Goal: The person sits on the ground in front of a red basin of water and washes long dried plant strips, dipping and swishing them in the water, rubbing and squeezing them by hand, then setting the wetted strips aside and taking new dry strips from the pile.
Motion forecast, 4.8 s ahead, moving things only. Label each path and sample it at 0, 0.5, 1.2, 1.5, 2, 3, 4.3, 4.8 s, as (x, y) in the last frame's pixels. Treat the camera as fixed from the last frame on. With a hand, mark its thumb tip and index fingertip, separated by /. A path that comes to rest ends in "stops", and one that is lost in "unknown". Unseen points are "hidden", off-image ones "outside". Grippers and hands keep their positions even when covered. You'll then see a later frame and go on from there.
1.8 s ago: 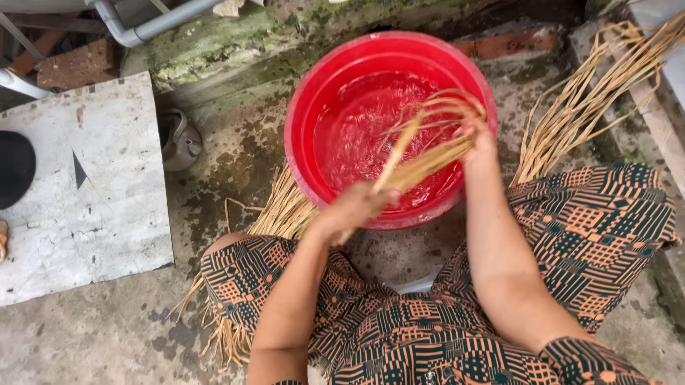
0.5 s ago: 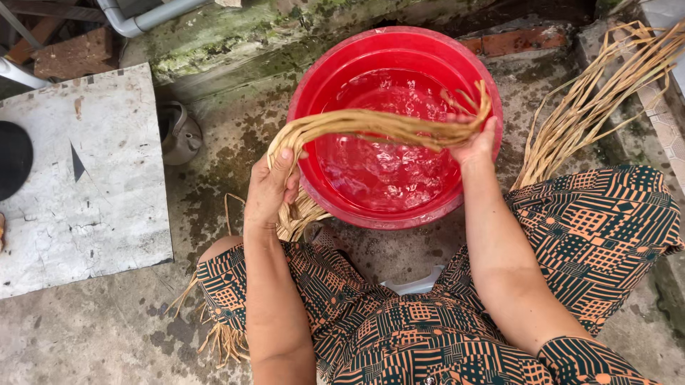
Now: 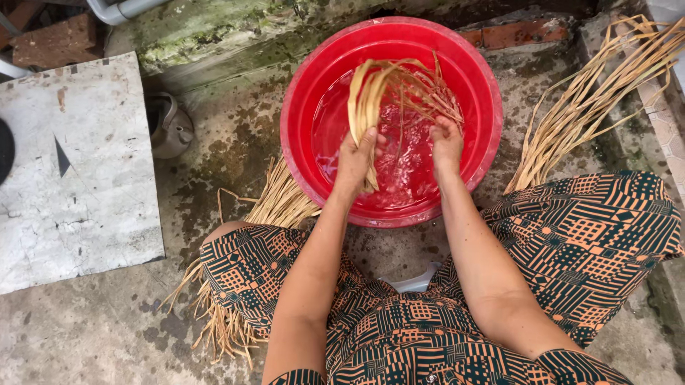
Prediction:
bundle of dried plant strips: (377, 77) (362, 50) (356, 28) (363, 26) (363, 29) (358, 25) (375, 87) (398, 107)
left hand: (373, 129)/(380, 128) (382, 138)/(377, 142) (369, 93)/(372, 107) (376, 103)/(380, 117) (378, 86)/(388, 88) (377, 88)/(386, 94) (418, 147)/(414, 146) (365, 137)/(364, 157)
right hand: (421, 120)/(424, 110) (356, 146)/(353, 142) (378, 108)/(382, 113) (367, 121)/(371, 129) (372, 106)/(373, 103) (383, 98)/(384, 100) (379, 111)/(376, 112) (453, 44)/(439, 42)

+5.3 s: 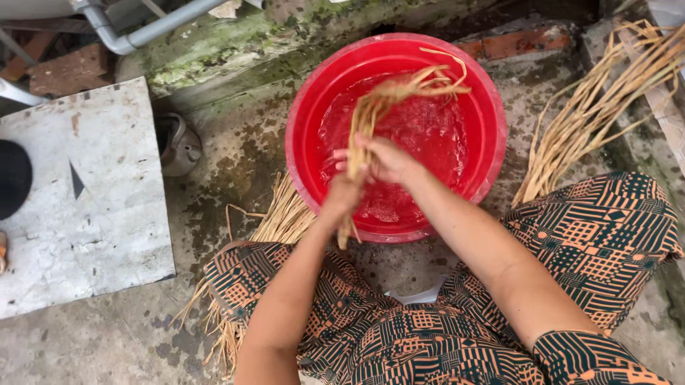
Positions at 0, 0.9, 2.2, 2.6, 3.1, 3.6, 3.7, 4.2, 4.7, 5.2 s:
bundle of dried plant strips: (366, 115) (310, 105) (372, 154) (410, 193) (312, 127) (317, 123) (320, 125) (322, 130) stops
left hand: (366, 167)/(371, 181) (305, 177)/(316, 177) (399, 217)/(393, 217) (371, 244)/(372, 245) (321, 128)/(331, 110) (329, 122)/(340, 111) (332, 124)/(343, 114) (318, 119)/(322, 106) (332, 124)/(337, 112) (319, 122)/(322, 106)
right hand: (366, 127)/(355, 137) (429, 98)/(397, 121) (365, 159)/(361, 150) (454, 127)/(443, 125) (366, 137)/(362, 132) (367, 142)/(363, 134) (367, 144)/(364, 134) (370, 149)/(376, 134) (375, 136)/(383, 131) (374, 138)/(375, 137)

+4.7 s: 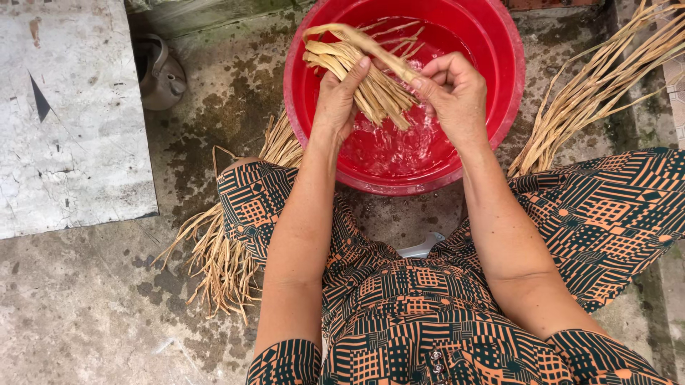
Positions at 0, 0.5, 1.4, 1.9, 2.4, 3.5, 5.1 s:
bundle of dried plant strips: (351, 66) (353, 67) (346, 73) (350, 71) (357, 63) (367, 41) outside
left hand: (365, 60)/(368, 47) (352, 55)/(355, 38) (358, 60)/(361, 61) (370, 75)/(375, 85) (379, 68)/(381, 68) (399, 106)/(393, 101) unknown
right hand: (413, 79)/(424, 73) (411, 81)/(411, 81) (422, 84)/(426, 84) (495, 52)/(494, 55) (400, 102)/(397, 93) (406, 131)/(403, 122) outside

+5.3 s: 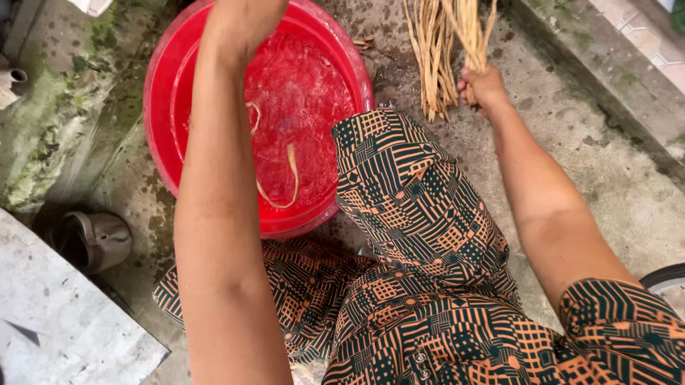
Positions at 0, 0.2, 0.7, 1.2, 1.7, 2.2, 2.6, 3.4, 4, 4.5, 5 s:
bundle of dried plant strips: (471, 32) (456, 30) (452, 16) hidden hidden hidden hidden hidden hidden hidden hidden
single dried plant strip: (268, 199) (268, 199) (237, 176) (242, 156) (196, 171) (271, 99) hidden hidden hidden hidden hidden
left hand: outside (244, 86)/(239, 77) (323, 166)/(285, 156) (329, 144)/(329, 149) (247, 114)/(252, 109) (214, 143)/(213, 140) (220, 117)/(209, 101) (220, 141)/(209, 122) (149, 219)/(142, 208) (201, 258)/(182, 262) (217, 219)/(178, 212)
right hand: (455, 59)/(455, 61) (438, 63)/(440, 65) (434, 69)/(460, 57) (390, 36)/(386, 21) (294, 51)/(300, 59) outside outside (420, 80)/(434, 64) unknown

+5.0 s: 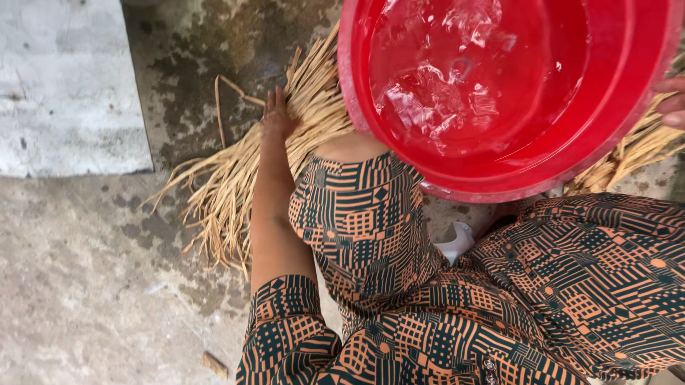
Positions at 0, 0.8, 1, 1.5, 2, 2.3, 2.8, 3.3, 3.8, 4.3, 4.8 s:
small bundle of dried plant strips: hidden (270, 143) (251, 139) (276, 148) (506, 162) (524, 132) outside (529, 25) (462, 47) (448, 32) (439, 37)
left hand: (311, 118)/(276, 66) (285, 145)/(263, 133) (270, 143)/(259, 141) (306, 96)/(291, 105) (485, 162)/(500, 145) (540, 161)/(584, 133) (624, 78)/outside (460, 183)/(496, 146) (433, 154)/(441, 128) (419, 148)/(422, 120) (418, 128)/(413, 107)
right hand: (647, 117)/(642, 88) (645, 121)/(638, 83) (648, 123)/(643, 87) (670, 154)/(670, 114) (541, 214)/(605, 157) (516, 140)/(522, 129) (649, 58)/(637, 46) (537, 104)/(556, 73) (470, 122)/(503, 91) (465, 98)/(473, 99) (495, 75)/(501, 66)

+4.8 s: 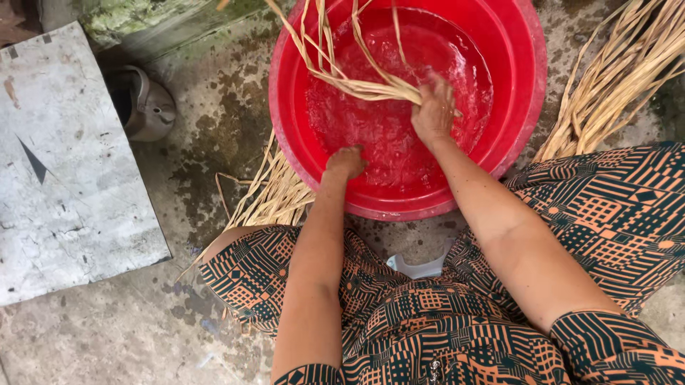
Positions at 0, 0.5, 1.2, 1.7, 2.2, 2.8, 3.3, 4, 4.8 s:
small bundle of dried plant strips: (348, 83) (356, 81) (359, 96) (400, 87) (392, 98) (326, 134) (399, 90) (412, 98) (339, 102)
left hand: (371, 162)/(364, 145) (376, 163)/(369, 152) (378, 114)/(385, 115) (417, 113)/(426, 118) (422, 132)/(416, 147) (357, 154)/(361, 154) (427, 112)/(425, 106) (431, 141)/(433, 136) (359, 127)/(366, 121)
right hand: (413, 96)/(414, 87) (408, 127)/(423, 123) (371, 165)/(369, 157) (427, 101)/(419, 109) (436, 71)/(428, 89) outside (460, 74)/(441, 103) (478, 36)/(470, 52) (496, 49)/(481, 52)

